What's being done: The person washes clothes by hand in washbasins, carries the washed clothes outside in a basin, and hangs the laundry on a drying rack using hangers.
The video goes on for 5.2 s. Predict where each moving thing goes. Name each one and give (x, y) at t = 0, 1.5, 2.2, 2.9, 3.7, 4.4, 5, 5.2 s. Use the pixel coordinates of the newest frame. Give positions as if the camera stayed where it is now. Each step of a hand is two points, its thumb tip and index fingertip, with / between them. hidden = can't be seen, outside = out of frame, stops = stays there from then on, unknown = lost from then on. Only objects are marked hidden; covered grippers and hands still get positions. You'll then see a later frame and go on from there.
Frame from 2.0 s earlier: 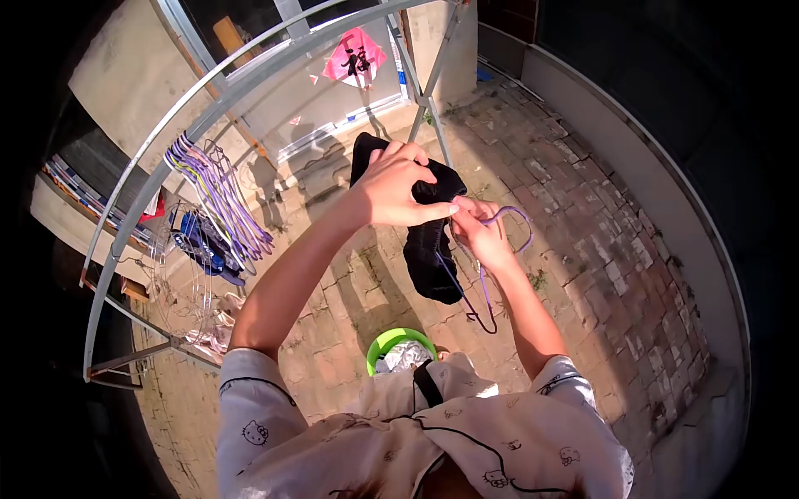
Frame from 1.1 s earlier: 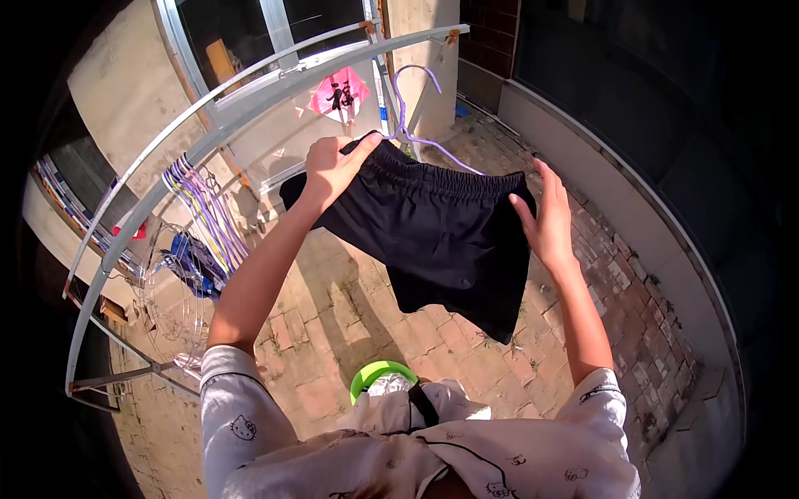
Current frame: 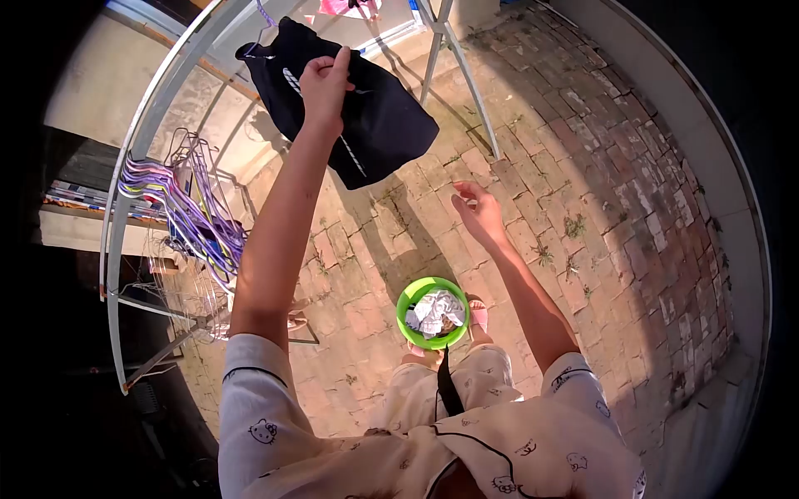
black shorts: (356, 112) (344, 81) stops
white trousers: (436, 312) (379, 364) (343, 301) (152, 479) (224, 436) (200, 459) (211, 433) (212, 436)
purple hanger: hidden hidden hidden hidden hidden (194, 206) (171, 186) (177, 157)
left hand: (354, 53)/(338, 62) (391, 368)/(394, 364) (343, 302)/(345, 275) (200, 362)/(224, 336) (176, 372)/(176, 347) (172, 418)/(167, 414) (178, 394)/(166, 390) (185, 399)/(173, 397)
right hand: (456, 200)/(458, 187) (363, 384)/(358, 377) (404, 338)/(420, 278) (108, 431)/(96, 393) (199, 426)/(200, 395) (202, 212)/(214, 204) (199, 169)/(215, 167) (219, 152)/(240, 150)

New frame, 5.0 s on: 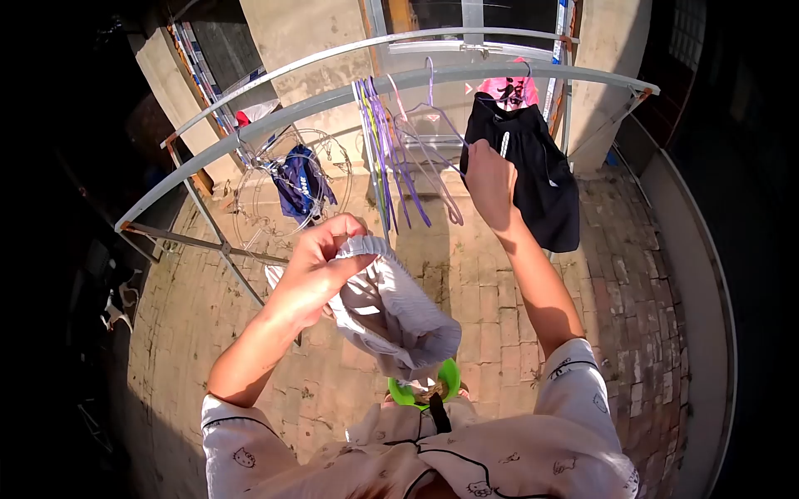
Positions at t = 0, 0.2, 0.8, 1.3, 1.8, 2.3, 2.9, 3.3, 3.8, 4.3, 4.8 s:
white trousers: (393, 312) (392, 316) (401, 303) (394, 307) (416, 287) (436, 279) (427, 285) (433, 280) (478, 281) (560, 290) (571, 255)
purple hanger: (434, 135) (458, 126) (490, 213) (449, 176) (461, 160) (455, 150) (437, 145) (479, 173) (576, 254) (576, 321) (667, 271)
left hand: (371, 260)/(365, 247) (370, 270)/(362, 258) (379, 260)/(371, 248) (368, 273)/(359, 259) (383, 271)/(375, 258) (398, 268)/(393, 253) (389, 277)/(384, 263) (407, 258)/(407, 246) (461, 238)/(465, 231) (567, 255)/(570, 237) (655, 167)/(621, 155)
right hand: (472, 148)/(478, 156) (497, 154)/(503, 164) (503, 263)/(500, 257) (459, 164)/(455, 168) (462, 119)/(455, 114) (447, 108)/(440, 109) (442, 104)/(434, 104) (481, 161)/(476, 151) (607, 251)/(590, 240) (579, 282)/(565, 270) (586, 346)/(569, 308)

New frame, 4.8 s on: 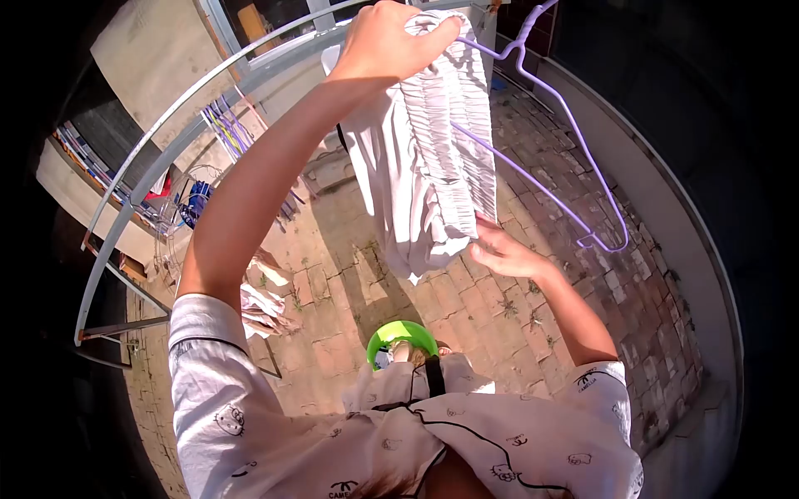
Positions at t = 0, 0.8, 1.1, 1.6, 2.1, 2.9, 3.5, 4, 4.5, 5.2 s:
white trousers: (418, 156) (452, 211) (458, 204) (466, 207) (465, 161) (447, 203) (426, 216) (412, 237) (397, 219) (362, 145)
purple hanger: (531, 125) (487, 114) (492, 131) (461, 140) (481, 107) (434, 124) (402, 152) (367, 131) (323, 96) (320, 74)
left hand: (456, 35)/(426, 46) (425, 63)/(408, 79) (367, 58)/(356, 72) (416, 144)/(398, 148) (330, 92)/(345, 93) (434, 177)/(435, 188) (376, 238)/(361, 210) (363, 229)/(333, 200) (362, 156)/(342, 153) (363, 109)/(339, 117)
right hand: (486, 237)/(460, 213) (512, 135)/(491, 113) (465, 126)/(483, 145) (444, 108)/(453, 116) (479, 60)/(492, 88) (433, 92)/(436, 113) (391, 112)/(391, 126) (348, 117)/(352, 129) (307, 91)/(310, 101) (315, 75)/(317, 68)

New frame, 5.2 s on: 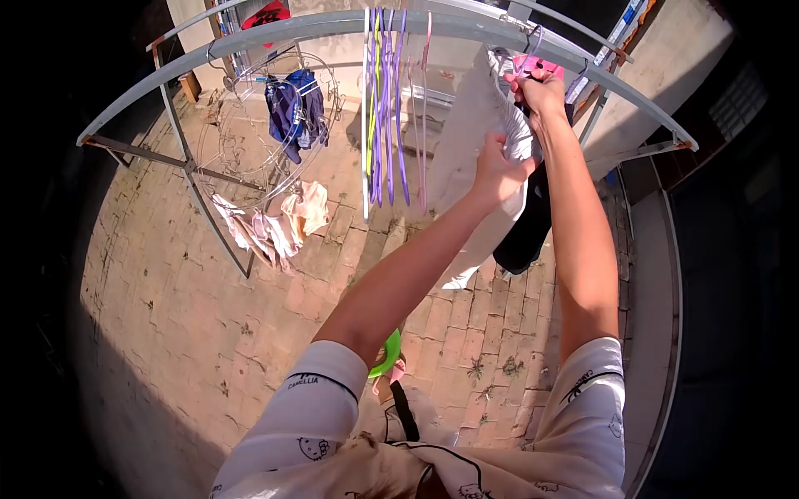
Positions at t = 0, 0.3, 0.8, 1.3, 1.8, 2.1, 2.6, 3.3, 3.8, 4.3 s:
white trousers: (481, 156) (490, 156) (490, 205) stops
pink hanger: (423, 119) (423, 119) (423, 119) (423, 119) (423, 119) (423, 119) (423, 119) (423, 119) (442, 77) (521, 334)
white T-shirt with black collar and lettering: (346, 332) (346, 332) (346, 332) (346, 332) (331, 337) (299, 344) (280, 329) (293, 298) (279, 330) (290, 322)
left hand: (536, 159)/(504, 140) (531, 189)/(497, 164) (349, 367)/(350, 367) (326, 376)/(329, 377) (317, 376)/(321, 376) (298, 344)/(303, 344) (271, 338)/(273, 326) (234, 272)/(232, 264) (271, 297)/(263, 280) (264, 277)/(256, 267)
right hand: (517, 78)/(524, 74) (524, 87)/(528, 85) (408, 275)/(412, 268) (350, 337)/(350, 335) (337, 344)/(339, 343) (322, 340)/(317, 339) (309, 353)/(309, 338) (368, 279)/(376, 271) (428, 66)/(441, 48) (540, 317)/(527, 312)

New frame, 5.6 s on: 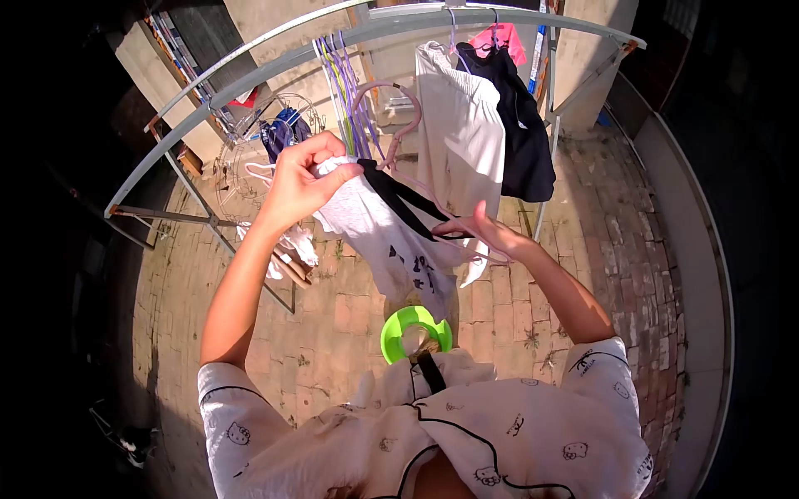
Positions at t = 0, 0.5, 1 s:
pink hanger: (393, 175) (327, 176) (343, 156)
left hand: (353, 169)/(339, 163) (280, 179)/(270, 187) (309, 170)/(306, 180)
right hand: (463, 212)/(439, 226) (475, 247)/(486, 235) (471, 173)/(481, 144)

